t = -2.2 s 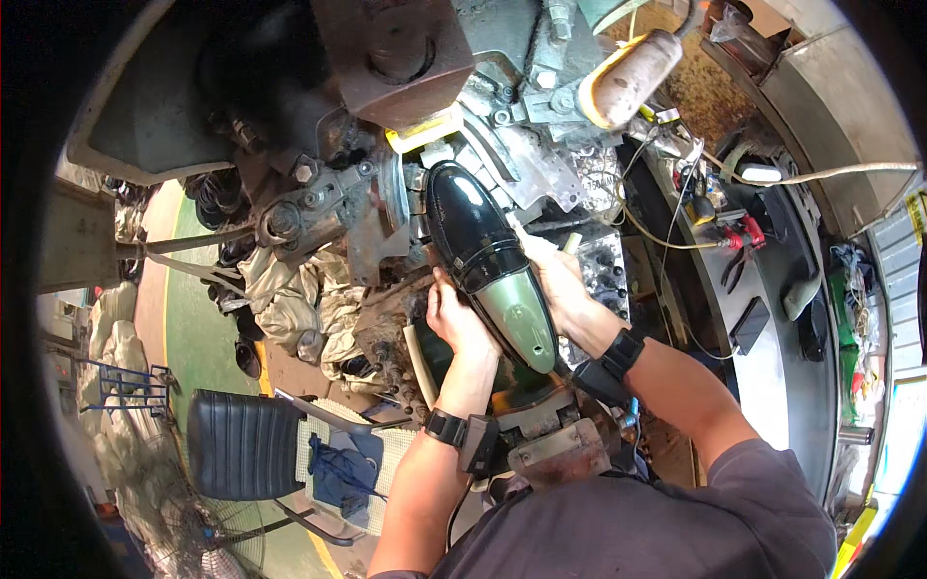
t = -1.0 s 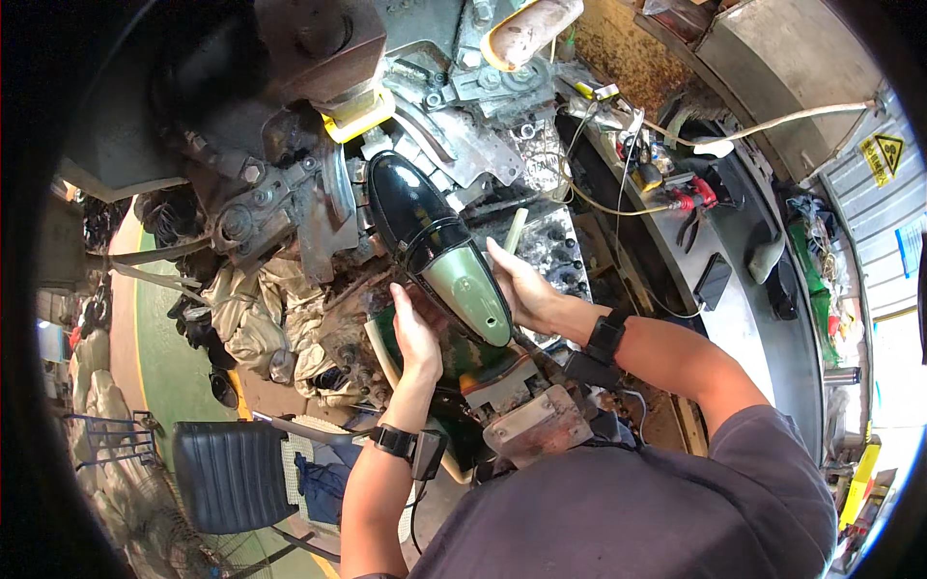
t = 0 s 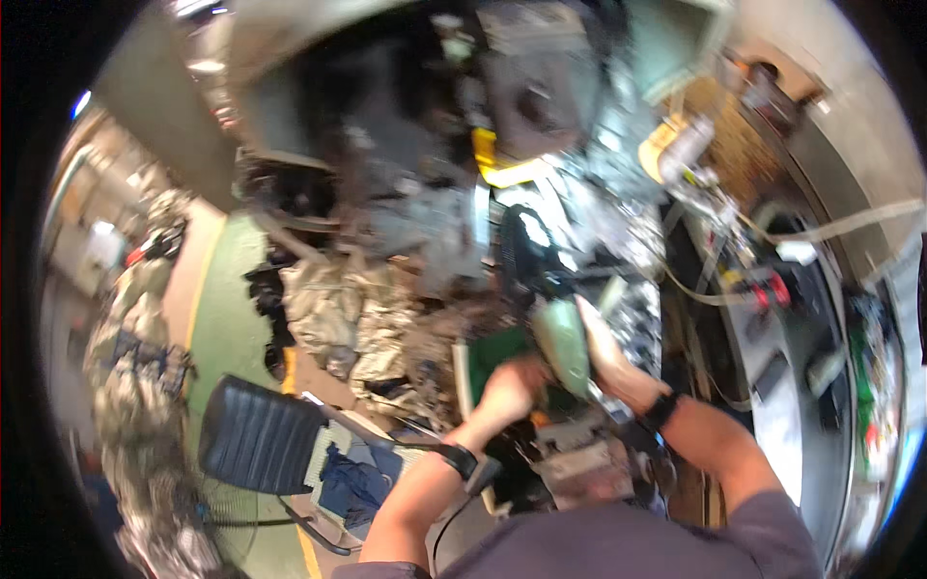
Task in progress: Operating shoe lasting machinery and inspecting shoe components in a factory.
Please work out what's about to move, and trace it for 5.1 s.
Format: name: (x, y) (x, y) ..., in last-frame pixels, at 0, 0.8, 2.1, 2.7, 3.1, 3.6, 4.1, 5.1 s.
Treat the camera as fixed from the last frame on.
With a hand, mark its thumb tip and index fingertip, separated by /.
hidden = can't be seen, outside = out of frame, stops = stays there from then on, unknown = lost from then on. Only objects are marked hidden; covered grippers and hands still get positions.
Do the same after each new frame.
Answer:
glossy black loafer on green last: (545, 294) (530, 323) (530, 323) hidden hidden hidden hidden hidden
glossy black loafer on green last: (519, 423) (416, 499) (802, 536) (803, 571) stops
black leather shoe upper: (833, 405) (833, 405) (833, 405) (835, 411) (835, 451) (805, 505) (810, 509) (794, 472)
green shoe last with white insole: (826, 369) (826, 369) (826, 369) (826, 369) (826, 369) (827, 392) (817, 458) (775, 492)
left hand: (514, 384)/(520, 372) (410, 453)/(394, 431) (749, 446)/(743, 439) (736, 414)/(735, 407) (762, 401)/(764, 395) (801, 419)/(816, 384) (780, 468)/(786, 477) (798, 438)/(794, 430)
right hand: (575, 303)/(552, 310) (559, 494)/(546, 424) (806, 549)/(800, 545) (826, 430)/(813, 442) (815, 492)/(810, 491) (765, 550)/(762, 543) (766, 555)/(767, 546) (747, 499)/(771, 507)

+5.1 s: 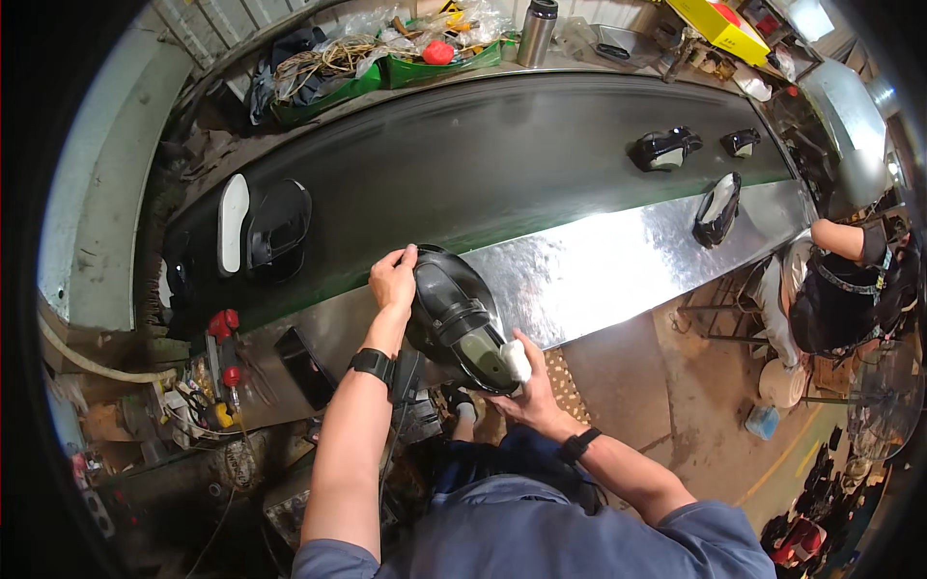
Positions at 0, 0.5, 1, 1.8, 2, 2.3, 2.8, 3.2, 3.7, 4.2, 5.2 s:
black leather shoe upper: (453, 310) (469, 328) (426, 355) outside outside outside outside outside outside stops
green shoe last with white insole: (481, 349) (501, 368) (477, 382) outside outside outside outside outside outside stops
left hand: (415, 250)/(405, 251) (452, 288)/(412, 278) (397, 299)/(383, 305) outside outside outside outside outside outside outside outside
right hand: (485, 397)/(510, 346) (509, 407)/(513, 354) (505, 411)/(505, 341) outside outside outside outside outside outside stops

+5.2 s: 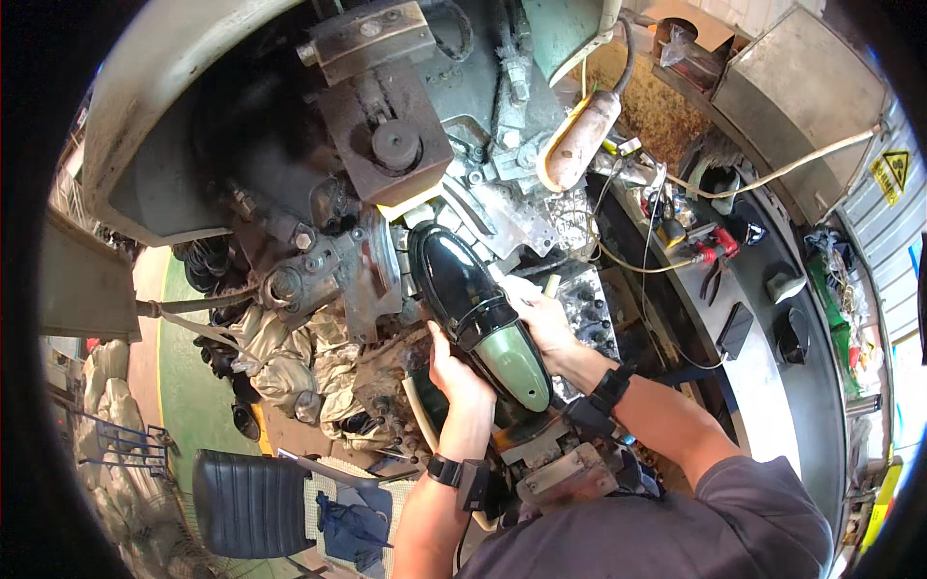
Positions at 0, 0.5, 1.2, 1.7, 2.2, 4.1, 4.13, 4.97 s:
glossy black loafer on green last: hidden hidden hidden hidden hidden (485, 452) (485, 452) (417, 527)
left hand: (426, 325)/(451, 309) (432, 334)/(452, 321) (432, 331)/(451, 320) (430, 325)/(446, 326) (428, 321)/(449, 307) (502, 425)/(480, 410) (503, 425)/(480, 410) (306, 514)/(292, 457)
right hand: (505, 297)/(497, 289) (506, 300)/(500, 290) (502, 298)/(495, 294) (505, 293)/(495, 291) (506, 291)/(492, 288) (517, 296)/(493, 319) (515, 297)/(491, 319) (583, 390)/(564, 379)

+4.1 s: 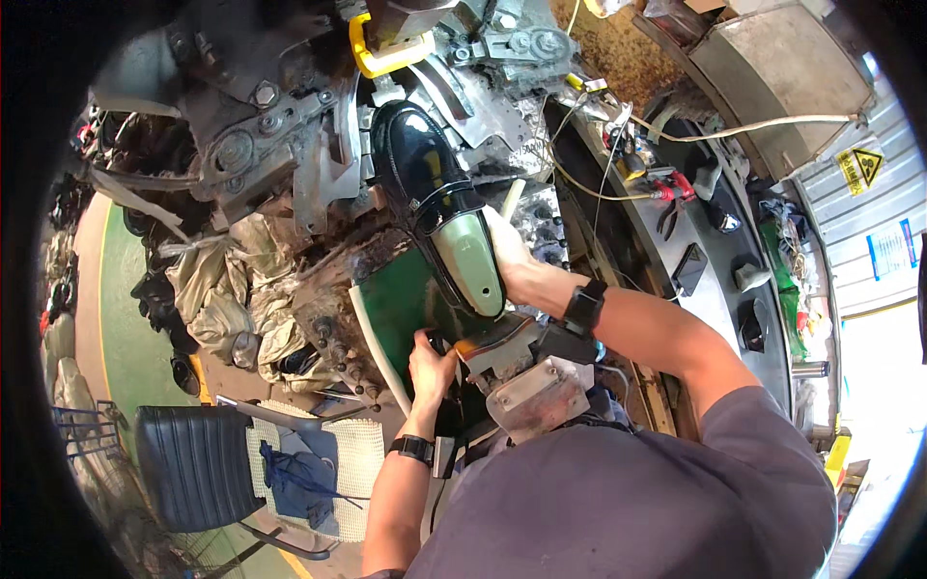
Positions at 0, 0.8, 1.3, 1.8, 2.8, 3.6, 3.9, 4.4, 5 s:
glossy black loafer on green last: (440, 373) (415, 464) (793, 380) (748, 408) (795, 449) stops
black leather shoe upper: (753, 324) (753, 324) (753, 324) (753, 324) (757, 395) (760, 402) (764, 399) (733, 377) (798, 382)
green shoe last with white insole: (750, 276) (750, 276) (750, 276) (750, 276) (750, 276) (772, 358) (758, 372) (777, 399) (777, 399)
left hand: (455, 348)/(429, 333) (244, 451)/(225, 374) (594, 256)/(623, 214) (671, 333)/(664, 321) (732, 325)/(732, 309) (727, 370)/(736, 379) (706, 414)/(713, 417) (743, 347)/(738, 349) (799, 355)/(807, 338)
right hand: (481, 197)/(452, 221) (564, 286)/(537, 280) (696, 344)/(663, 350) (764, 441)/(760, 434) (747, 425)/(743, 423) (741, 449)/(739, 441) (750, 447)/(746, 439) (694, 428)/(703, 421) (789, 448)/(780, 442)

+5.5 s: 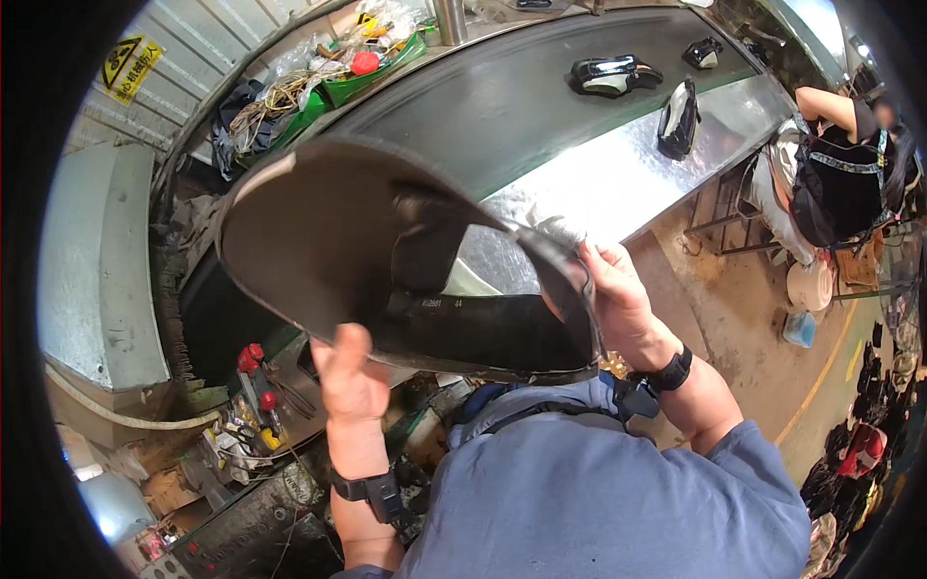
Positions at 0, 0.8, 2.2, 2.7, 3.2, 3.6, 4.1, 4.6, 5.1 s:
black leather shoe upper: (406, 261) (420, 277) (419, 309) (439, 275) (459, 290) (414, 330) (370, 551) outside outside
green shoe last with white insole: (471, 299) (471, 299) (471, 299) (482, 310) (504, 324) (481, 366) (445, 548) outside outside
left hand: (349, 331)/(325, 270) (349, 337)/(359, 302) (330, 278)/(369, 259) (395, 236)/(389, 245) (433, 253)/(409, 262) (369, 292)/(361, 307) (303, 541)/(311, 537) outside outside
right hand: (589, 242)/(555, 254) (581, 238)/(518, 231) (531, 328)/(507, 293) (493, 350)/(488, 304) (517, 347)/(506, 299) (454, 308)/(461, 280) (364, 508)/(350, 489) outside outside

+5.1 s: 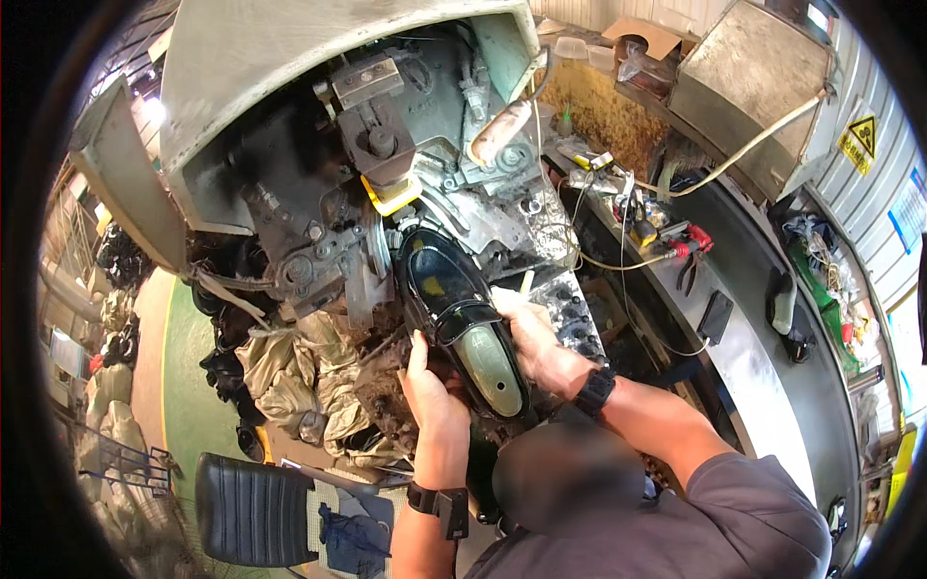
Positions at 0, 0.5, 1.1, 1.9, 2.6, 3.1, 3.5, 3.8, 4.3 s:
black leather shoe upper: hidden hidden hidden hidden hidden hidden (511, 506) (507, 505) (403, 511)
green shoe last with white insole: (488, 366) (478, 350) (481, 358) (479, 353) (476, 347) stops
left hand: (414, 333)/(431, 329) (413, 321)/(431, 310) (418, 326)/(433, 311) (416, 316)/(438, 304) (417, 324)/(447, 303) (414, 330)/(440, 322) (522, 511)/(502, 477) (505, 519)/(498, 492) (295, 533)/(281, 481)
right hand: (492, 305)/(487, 294) (483, 288)/(476, 283) (481, 290)/(472, 287) (484, 282)/(474, 283) (492, 298)/(463, 319) (501, 290)/(488, 306) (596, 293)/(592, 303) (589, 302)/(584, 307) (556, 422)/(539, 390)

